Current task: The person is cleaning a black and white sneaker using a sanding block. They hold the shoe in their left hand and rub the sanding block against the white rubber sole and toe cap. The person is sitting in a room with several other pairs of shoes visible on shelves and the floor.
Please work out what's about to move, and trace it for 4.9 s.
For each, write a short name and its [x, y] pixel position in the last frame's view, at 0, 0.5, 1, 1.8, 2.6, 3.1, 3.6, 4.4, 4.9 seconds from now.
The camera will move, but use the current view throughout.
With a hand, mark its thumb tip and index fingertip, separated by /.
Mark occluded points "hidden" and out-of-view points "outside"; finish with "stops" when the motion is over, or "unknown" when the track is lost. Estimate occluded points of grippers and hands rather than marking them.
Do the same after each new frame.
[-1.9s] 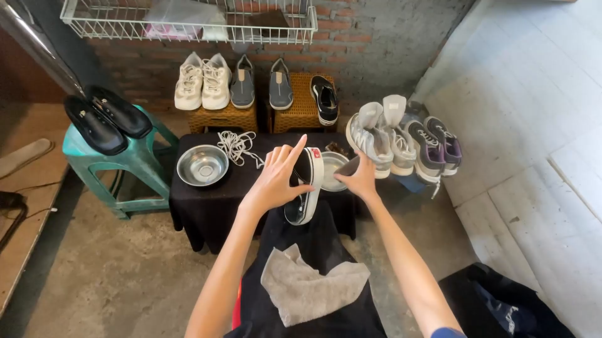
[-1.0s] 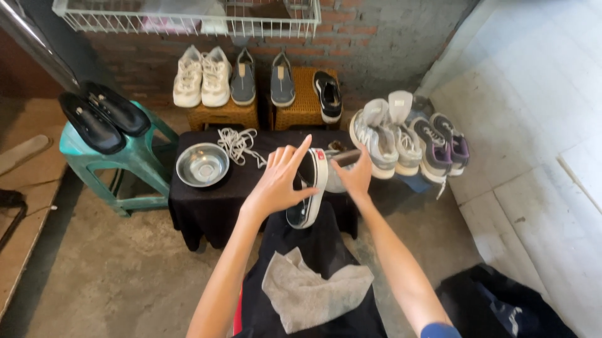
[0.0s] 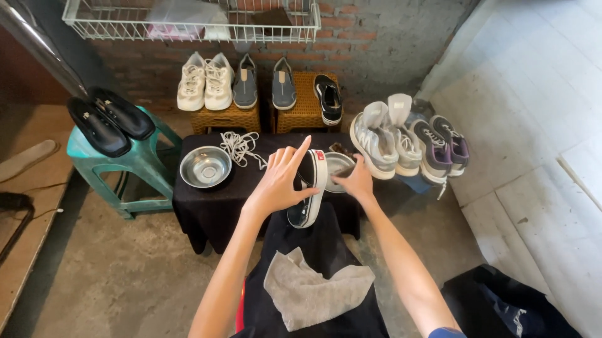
brown sanding block: [345, 175] [355, 160] [355, 159] [332, 195] [340, 180] [344, 160] [346, 163] [340, 161] [334, 158]
left hand: [317, 195]/[308, 138] [318, 197]/[309, 140] [321, 199]/[310, 140] [319, 201]/[312, 141] [323, 205]/[316, 143] [324, 205]/[316, 144] [327, 206]/[319, 147] [325, 206]/[319, 145] [327, 204]/[317, 142]
right hand: [328, 178]/[355, 154] [337, 161]/[374, 148] [340, 165]/[369, 145] [320, 221]/[315, 174] [319, 210]/[329, 155] [327, 188]/[342, 133] [327, 191]/[337, 136] [327, 194]/[331, 130] [328, 186]/[321, 132]

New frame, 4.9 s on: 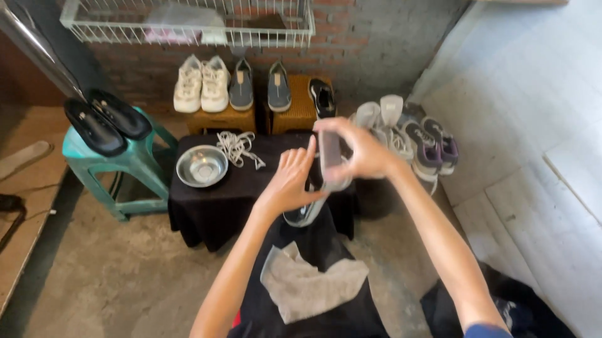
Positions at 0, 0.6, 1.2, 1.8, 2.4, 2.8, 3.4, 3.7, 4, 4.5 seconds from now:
brown sanding block: [330, 153] [329, 151] [327, 167] [332, 145] [327, 155] [327, 151] [328, 155] [330, 150] [337, 150] [349, 159]
right hand: [324, 180]/[317, 129] [322, 178]/[317, 127] [325, 195]/[315, 136] [322, 172]/[322, 121] [326, 180]/[313, 139] [323, 170]/[317, 131] [328, 180]/[313, 138] [326, 172]/[320, 133] [329, 168]/[325, 130] [334, 183]/[335, 139]

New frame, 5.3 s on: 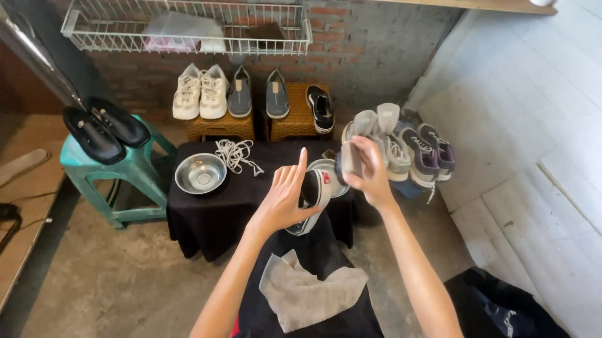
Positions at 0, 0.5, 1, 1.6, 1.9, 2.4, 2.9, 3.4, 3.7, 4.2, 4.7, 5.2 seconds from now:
black and white sneaker: [311, 200] [309, 199] [308, 196] [306, 192] stops
brown sanding block: [351, 161] [342, 182] [344, 178] [340, 166] [338, 164] [331, 175] [329, 177] [324, 195] [329, 179] [334, 178] [335, 173] [328, 187]
left hand: [319, 213]/[304, 152] [316, 213]/[302, 151] [318, 207]/[304, 148] [314, 200]/[305, 139] [310, 194]/[303, 134] stops
right hand: [338, 178]/[353, 142] [320, 211]/[347, 155] [320, 202]/[353, 154] [319, 186]/[351, 146] [321, 182]/[344, 147] [315, 199]/[337, 162] [312, 197]/[328, 164] [313, 218]/[321, 186] [317, 203]/[325, 171] [319, 198]/[330, 167] [320, 196]/[337, 164] [316, 206]/[328, 177]

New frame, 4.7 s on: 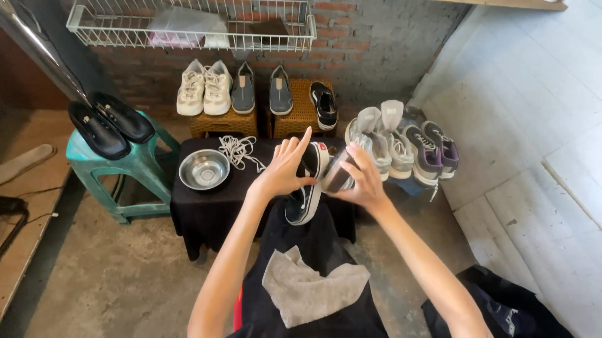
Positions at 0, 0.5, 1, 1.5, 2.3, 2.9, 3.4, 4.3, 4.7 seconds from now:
brown sanding block: [339, 170] [332, 184] [326, 189] [321, 205] [332, 177] [324, 201] [321, 206] [323, 187] [328, 176]
left hand: [315, 187]/[309, 129] [316, 188]/[309, 131] [313, 185]/[305, 129] [311, 185]/[303, 129] [311, 182]/[306, 129] [311, 181]/[302, 126] stops
right hand: [323, 192]/[341, 161] [319, 202]/[332, 174] [307, 209]/[336, 172] [300, 218]/[335, 189] [307, 183]/[351, 163] [302, 208]/[338, 186] [299, 214]/[333, 191] [301, 196]/[337, 171] [306, 182]/[344, 156]

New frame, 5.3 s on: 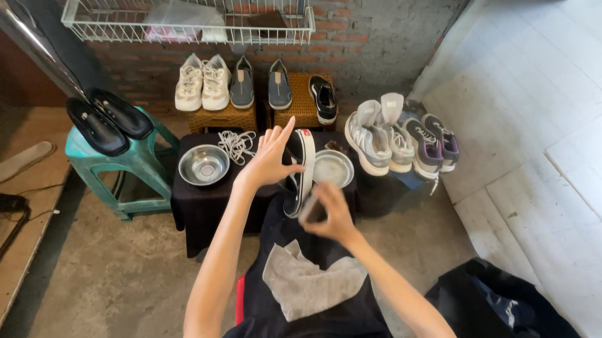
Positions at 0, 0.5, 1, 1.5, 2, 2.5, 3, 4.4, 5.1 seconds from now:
black and white sneaker: [298, 174] [300, 173] [301, 173] [303, 176] [304, 178] [303, 180] [302, 181] [304, 187] [306, 188]
brown sanding block: [313, 207] [311, 215] [317, 205] [321, 191] [328, 154] [328, 158] [324, 167] [324, 186] [333, 155]
left hand: [306, 175]/[293, 118] [307, 175]/[296, 119] [308, 174]/[297, 119] [310, 179]/[300, 123] [309, 183]/[307, 129] [313, 188]/[306, 131] [310, 186]/[307, 134] [313, 194]/[310, 140] [318, 193]/[309, 139]
right hand: [297, 224]/[313, 189] [303, 233]/[302, 207] [310, 220]/[309, 193] [318, 210]/[316, 183] [308, 174]/[322, 134] [311, 185]/[328, 133] [308, 194]/[312, 144] [313, 211]/[310, 164] [315, 177]/[330, 124]

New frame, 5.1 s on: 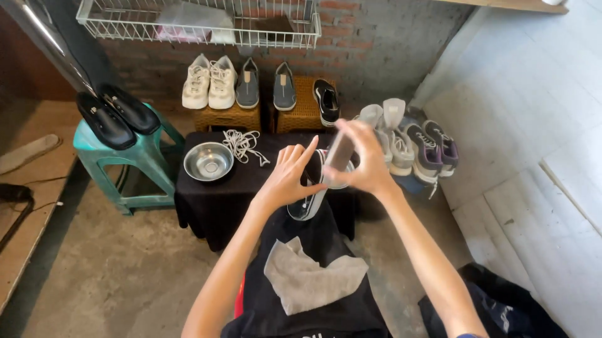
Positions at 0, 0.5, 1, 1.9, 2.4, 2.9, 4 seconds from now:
brown sanding block: [340, 153] [343, 180] [332, 186] [338, 152] [335, 148] [334, 157] [338, 176]
left hand: [323, 191]/[316, 138] [324, 192]/[319, 140] [320, 193]/[318, 142] [332, 196]/[316, 138] [335, 197]/[313, 137] [334, 197]/[313, 136] [318, 183]/[302, 127]
right hand: [321, 174]/[338, 124] [322, 204]/[340, 155] [317, 213]/[322, 161] [330, 172]/[323, 132] [328, 173]/[317, 132] [327, 184]/[317, 135] [314, 178]/[351, 151]

